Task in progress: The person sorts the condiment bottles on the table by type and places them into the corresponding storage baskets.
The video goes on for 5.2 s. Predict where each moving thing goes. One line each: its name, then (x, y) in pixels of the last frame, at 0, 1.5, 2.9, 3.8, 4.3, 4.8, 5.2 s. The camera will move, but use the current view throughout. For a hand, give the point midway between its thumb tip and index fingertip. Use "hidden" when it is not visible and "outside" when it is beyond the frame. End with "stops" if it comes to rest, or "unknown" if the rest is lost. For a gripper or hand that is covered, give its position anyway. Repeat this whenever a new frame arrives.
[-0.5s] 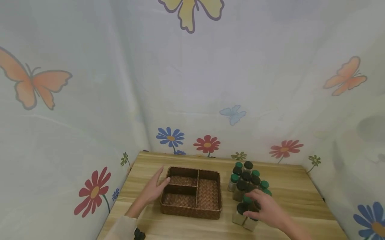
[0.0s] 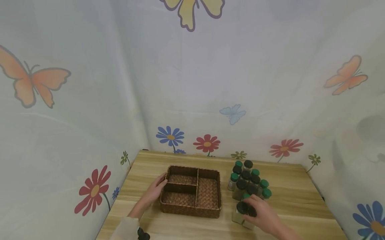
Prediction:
black-capped bottle of pale green powder: (240, 213) (241, 209) (210, 176) (204, 176) stops
right hand: (237, 207) (235, 201) (205, 170) (199, 170) (201, 168) (227, 174) (243, 196)

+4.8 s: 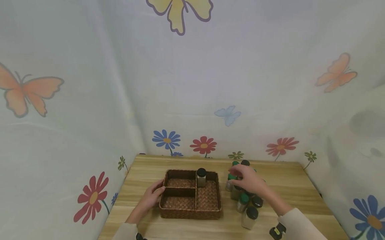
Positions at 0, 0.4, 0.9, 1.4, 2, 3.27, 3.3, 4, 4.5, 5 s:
black-capped bottle of beige powder: (250, 218) (250, 218) (250, 218) (249, 221) (249, 220) (218, 180) (217, 179) (212, 176) stops
right hand: (223, 175) (240, 197) (244, 211) (244, 215) (243, 216) (213, 173) (212, 173) (208, 170) stops

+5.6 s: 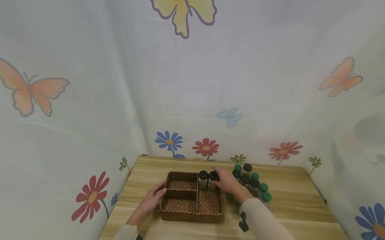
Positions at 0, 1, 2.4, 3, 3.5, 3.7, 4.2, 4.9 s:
small green-capped shaker: (244, 208) (244, 208) (244, 209) (237, 202) (213, 185) (202, 181) (185, 179) (176, 179)
right hand: (207, 173) (238, 193) (240, 204) (231, 196) (209, 180) (199, 175) (180, 172) (172, 173)

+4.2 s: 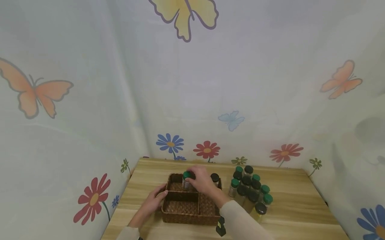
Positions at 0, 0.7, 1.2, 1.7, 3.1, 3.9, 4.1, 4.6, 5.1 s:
small green-capped shaker: (186, 181) (177, 181) stops
right hand: (182, 174) (173, 175) (173, 174) (180, 173) (253, 201) (254, 208) stops

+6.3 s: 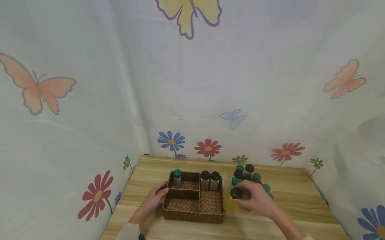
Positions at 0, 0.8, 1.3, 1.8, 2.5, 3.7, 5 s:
black-lidded yellow jar: (233, 199) (193, 195) (177, 199) (173, 200) stops
right hand: (228, 193) (189, 189) (172, 193) (167, 195) (166, 195) (206, 185) (239, 184)

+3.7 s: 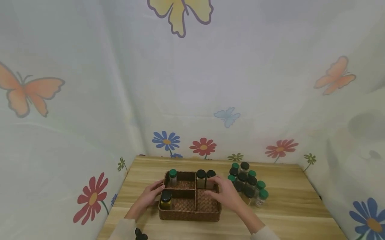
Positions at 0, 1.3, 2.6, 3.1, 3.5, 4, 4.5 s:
black-lidded jar of dark spice: (236, 192) (236, 192) (236, 192) (234, 191) (225, 187) (199, 189) (182, 198)
right hand: (201, 185) (235, 182) (233, 185) (231, 183) (220, 180) (195, 183) (177, 190)

